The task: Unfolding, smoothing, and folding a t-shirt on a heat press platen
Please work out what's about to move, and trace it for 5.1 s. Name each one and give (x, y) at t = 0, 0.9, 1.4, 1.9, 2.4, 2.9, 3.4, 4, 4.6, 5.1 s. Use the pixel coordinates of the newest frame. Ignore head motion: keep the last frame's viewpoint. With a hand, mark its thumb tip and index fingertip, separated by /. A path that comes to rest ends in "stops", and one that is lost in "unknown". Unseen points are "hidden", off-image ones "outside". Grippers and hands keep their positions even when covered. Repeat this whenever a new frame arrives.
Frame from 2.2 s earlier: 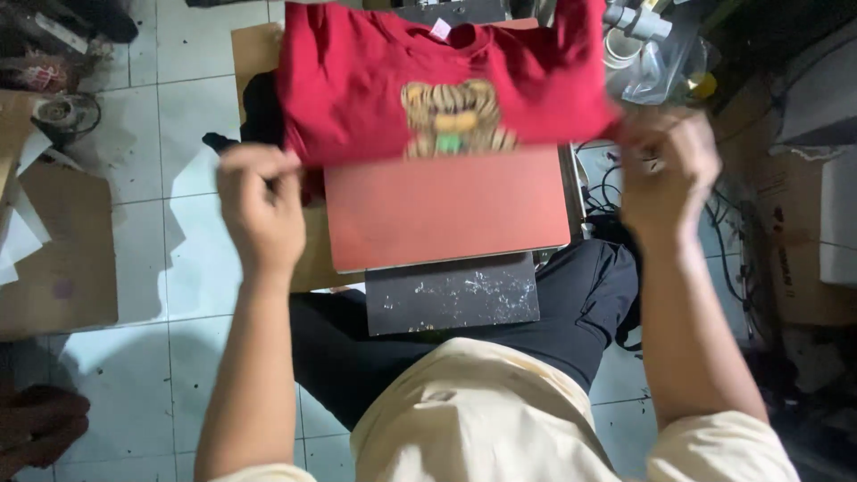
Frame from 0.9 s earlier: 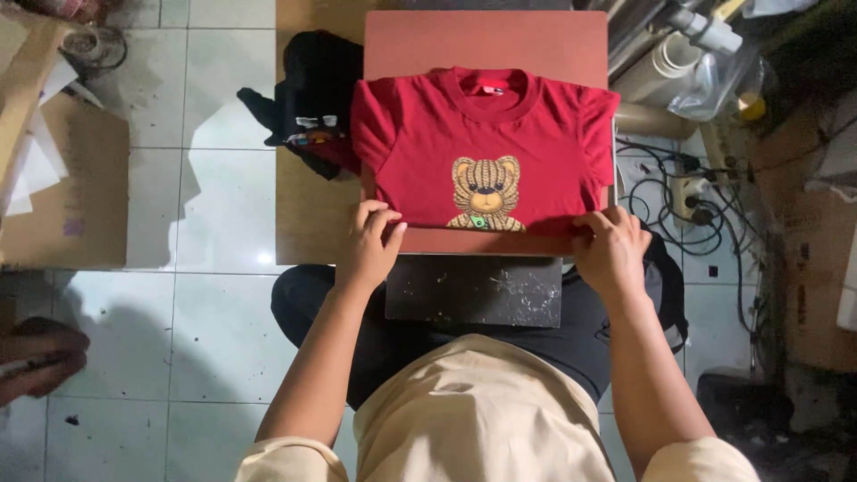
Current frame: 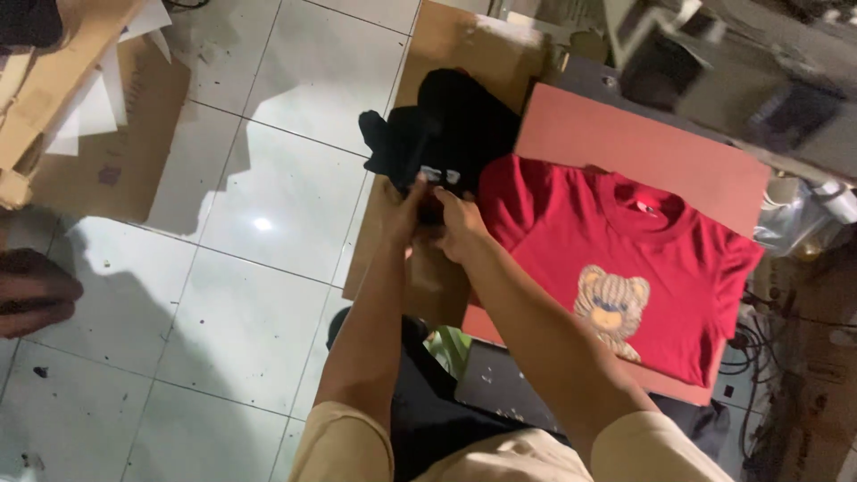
bundle of black and red clothes: (445, 137) (441, 122) (427, 212) (417, 232) (398, 266) (417, 278) (465, 317) stops
left hand: (443, 171)/(413, 171) (431, 169)/(430, 174) (413, 259)/(400, 246) (389, 268)/(380, 253) (373, 248)/(370, 231) (399, 219)/(405, 202) (522, 263)/(506, 242) (518, 277)/(490, 260) (511, 279)/(486, 265) (506, 287)/(490, 274)
right hand: (428, 178)/(442, 191) (426, 181)/(440, 188) (398, 279)/(442, 257) (410, 283)/(401, 228) (400, 273)/(417, 250) (426, 263)/(432, 241) (702, 342)/(732, 343) (707, 351)/(728, 342) (706, 353)/(708, 358) (706, 353)/(708, 350)

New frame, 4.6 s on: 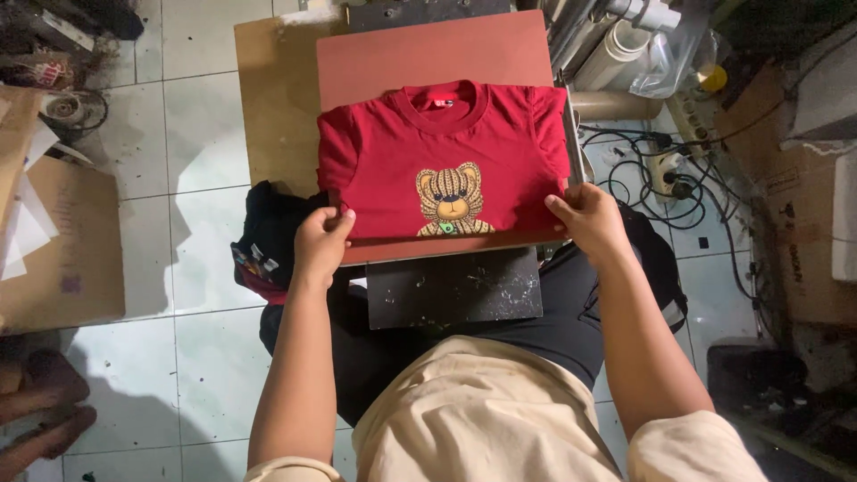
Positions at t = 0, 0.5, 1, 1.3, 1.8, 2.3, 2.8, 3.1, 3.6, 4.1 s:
red t-shirt with teddy bear print: (446, 161) (445, 163) (446, 163) (445, 165) (445, 161) (439, 171) (402, 217) (401, 217) (424, 207) (423, 208)
left hand: (353, 211)/(341, 211) (354, 219)/(345, 217) (351, 220)/(335, 209) (354, 227)/(339, 214) (454, 243)/(451, 239) (412, 218)/(407, 226) (325, 219)/(330, 182) (342, 192)/(356, 145) (334, 177)/(366, 191) (344, 164)/(371, 179)
right hand: (548, 199)/(559, 203) (551, 200)/(561, 198) (552, 202)/(567, 195) (551, 210)/(570, 196) (466, 244)/(465, 229) (447, 223)/(449, 208) (421, 191)/(423, 172) (460, 185)/(402, 208) (517, 165)/(513, 157) (502, 184)/(504, 169)

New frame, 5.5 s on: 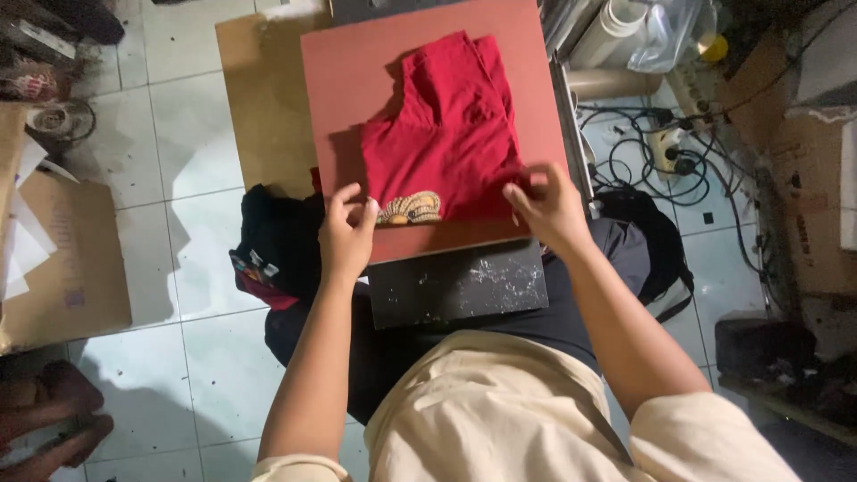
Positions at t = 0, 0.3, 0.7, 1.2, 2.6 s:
left hand: (374, 202)/(359, 189) (380, 197)/(363, 186) (380, 192)/(370, 193) (382, 189)/(373, 197) (411, 233)/(398, 202)
right hand: (495, 189)/(512, 173) (498, 124)/(517, 115) (509, 106)/(519, 104) (492, 96)/(499, 92) (513, 209)/(507, 189)

